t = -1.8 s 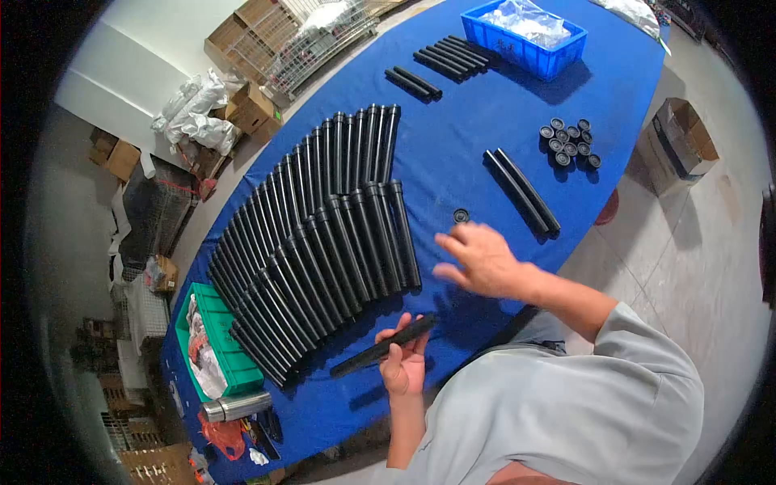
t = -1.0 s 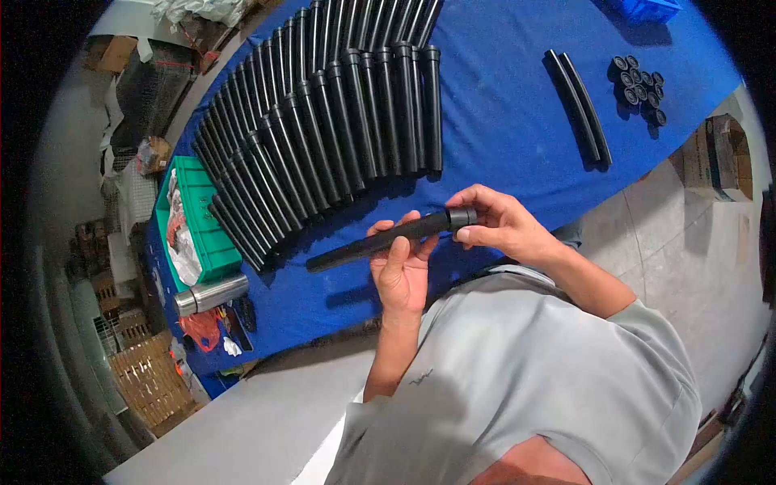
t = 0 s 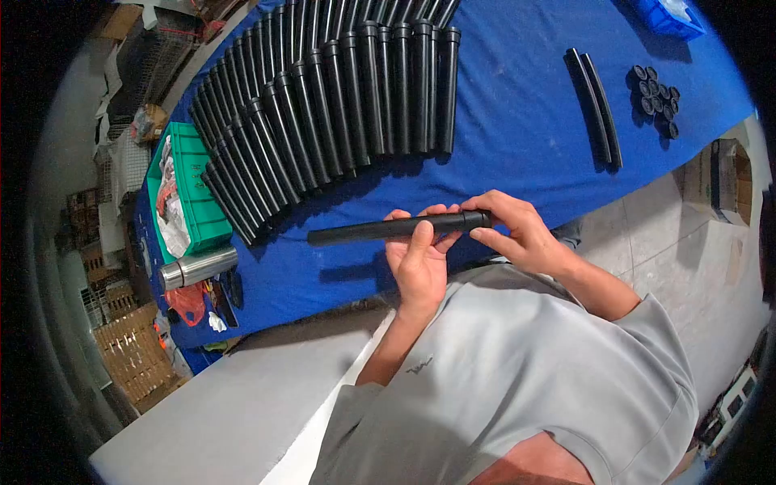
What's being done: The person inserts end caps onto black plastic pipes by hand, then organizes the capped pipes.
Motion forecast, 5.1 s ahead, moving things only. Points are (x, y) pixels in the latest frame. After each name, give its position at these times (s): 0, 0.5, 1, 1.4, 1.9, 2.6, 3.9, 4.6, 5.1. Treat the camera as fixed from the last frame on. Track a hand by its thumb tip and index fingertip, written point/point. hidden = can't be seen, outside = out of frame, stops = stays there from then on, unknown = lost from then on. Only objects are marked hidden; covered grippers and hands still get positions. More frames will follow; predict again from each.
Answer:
black plastic pipe: (388, 228) (386, 226) (386, 229) (400, 218) (403, 209) (414, 211) (429, 210) (420, 218) (413, 221)
black round end cap: (478, 219) (477, 218) (473, 219) (485, 198) (480, 188) (491, 185) (496, 192) (483, 209) (482, 206)
left hand: (425, 225)/(408, 211) (424, 221)/(408, 208) (428, 222)/(413, 212) (410, 216)/(405, 191) (392, 220)/(384, 204) (395, 221)/(400, 205) (389, 221)/(398, 204) (397, 221)/(405, 203) (405, 229)/(403, 210)
right hand: (477, 234)/(467, 208) (478, 236)/(468, 210) (471, 234)/(464, 207) (466, 216)/(465, 192) (462, 210)/(458, 174) (473, 200)/(471, 189) (472, 204)/(472, 192) (466, 225)/(464, 202) (465, 219)/(466, 206)

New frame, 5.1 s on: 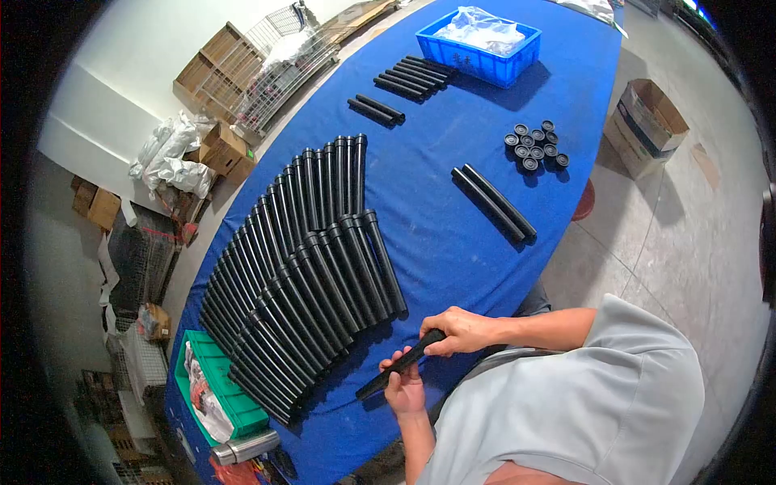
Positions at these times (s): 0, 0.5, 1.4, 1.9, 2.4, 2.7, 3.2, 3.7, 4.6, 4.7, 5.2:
right hand: (427, 352)/(427, 342) (430, 355)/(422, 339) (429, 355)/(432, 342) (429, 355)/(430, 346) (429, 359)/(424, 341) (432, 358)/(426, 340) (440, 355)/(434, 342) (434, 354)/(428, 336) (433, 346)/(429, 329) (437, 345)/(434, 330) (443, 343)/(435, 324)

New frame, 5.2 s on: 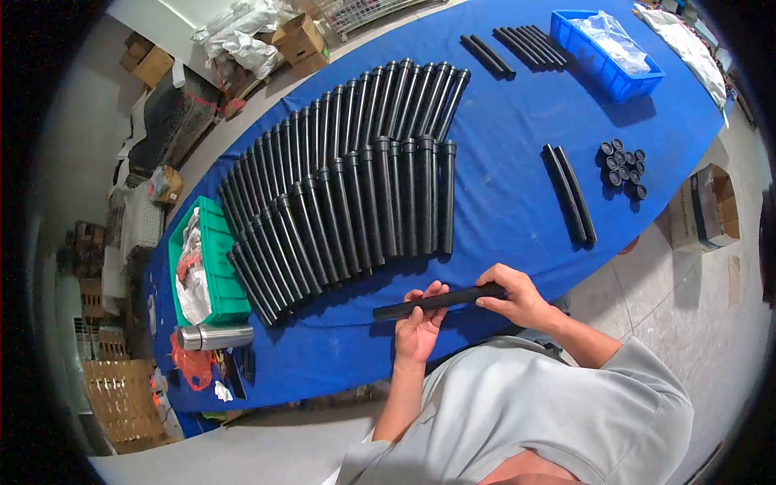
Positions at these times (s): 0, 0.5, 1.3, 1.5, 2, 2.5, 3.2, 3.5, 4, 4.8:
black plastic pipe: (430, 302) (449, 289) (491, 137) (481, 112) (472, 106) (465, 108) stops
black round end cap: (493, 291) (506, 261) (507, 90) (494, 72) (482, 71) (478, 76) stops
black plastic pipe: (570, 192) (570, 192) (570, 192) (570, 192) (570, 192) (570, 192) (570, 192) (570, 192) (540, 198) (511, 308)
left hand: (419, 308)/(419, 294) (396, 311)/(414, 288) (482, 282)/(474, 266) (483, 281)/(476, 270) (483, 282)/(477, 271) (481, 282)/(477, 274) (480, 280)/(477, 274) (480, 279)/(476, 275) (477, 278)/(475, 277) (513, 314)/(519, 287)
right hand: (480, 303)/(481, 281) (496, 272)/(495, 248) (486, 127)/(496, 137) (473, 102)/(482, 112) (467, 100)/(477, 105) (461, 92)/(476, 101) (534, 106)/(544, 98) (562, 210)/(574, 181) (548, 235)/(551, 199) (531, 302)/(521, 301)

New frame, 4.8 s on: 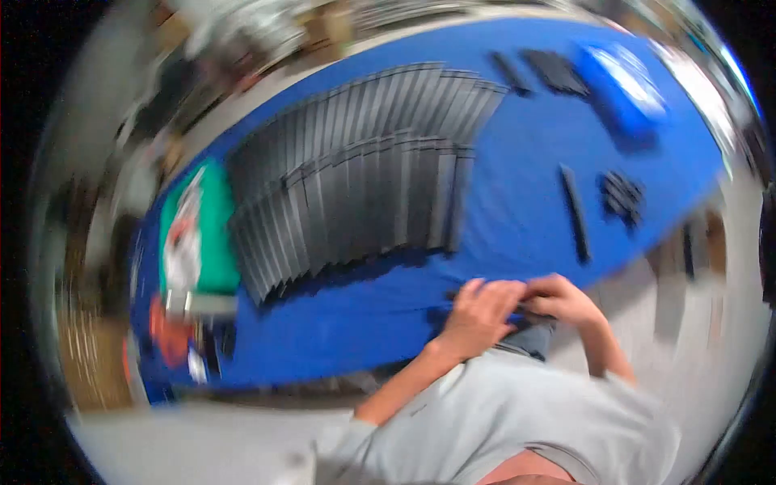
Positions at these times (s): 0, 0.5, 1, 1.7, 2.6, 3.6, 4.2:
black plastic pipe: (515, 308) (480, 307) (476, 305) (453, 306) (510, 310) (484, 311) (501, 319)
black round end cap: (614, 206) (614, 206) (614, 208) (532, 238) stops
left hand: (511, 317)/(521, 291) (441, 310)/(441, 293) (438, 310)/(440, 293) (438, 310)/(441, 291) (450, 347)/(452, 332) (450, 327)/(434, 308) (440, 358)/(442, 341)
right hand: (530, 308)/(520, 306) (619, 214)/(634, 217) (610, 210)/(621, 219) (535, 251)/(555, 249) (473, 336)/(461, 320) (472, 326)/(466, 307) (475, 337)/(458, 314)

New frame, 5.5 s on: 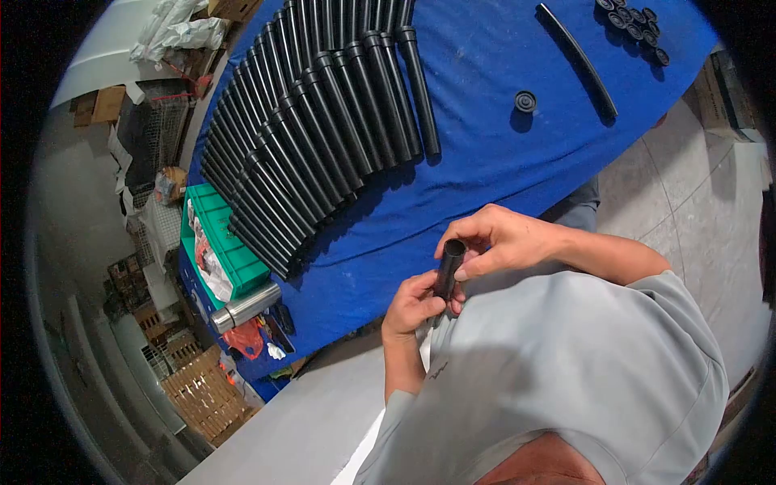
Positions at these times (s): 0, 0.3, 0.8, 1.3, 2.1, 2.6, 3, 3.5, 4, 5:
black plastic pipe: (446, 276) (441, 254) (411, 248) (397, 243) (388, 244) (387, 243) (388, 237) (410, 214) stops
black round end cap: (525, 102) (525, 102) (525, 102) (507, 137) (464, 213) (461, 210) (462, 206) (483, 188) (477, 181) (474, 184)
left hand: (441, 304)/(456, 287) (440, 266)/(425, 251) (438, 241)/(430, 212) (407, 246)/(405, 223) (413, 237)/(405, 221) (419, 232)/(409, 220) (421, 224)/(414, 209) (409, 217)/(403, 202) stops
right hand: (463, 279)/(445, 262) (464, 249)/(461, 232) (463, 192)/(466, 189) (531, 115)/(525, 98) (463, 240)/(446, 211) (460, 232)/(448, 204) (460, 226)/(448, 201) (466, 206)/(462, 182) (459, 202)/(456, 182) (458, 200)/(449, 170)

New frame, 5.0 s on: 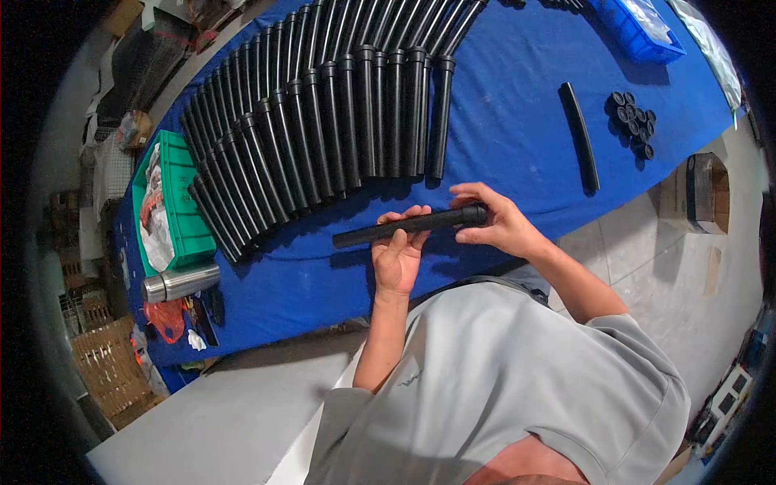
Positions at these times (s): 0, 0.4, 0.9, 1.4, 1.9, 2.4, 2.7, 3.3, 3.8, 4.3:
left hand: (402, 232)/(398, 213) (405, 236)/(399, 219) (413, 244)/(403, 222) (405, 241)/(400, 220) (405, 241)/(400, 221) (398, 241)/(396, 221) (407, 238)/(404, 219) stops
right hand: (458, 225)/(455, 196) (461, 230)/(456, 216) (469, 237)/(461, 212) (462, 230)/(458, 217) (464, 231)/(460, 220) (463, 235)/(460, 218) (461, 230)/(463, 214) (458, 232)/(458, 221) (460, 236)/(459, 226) (462, 236)/(466, 215)

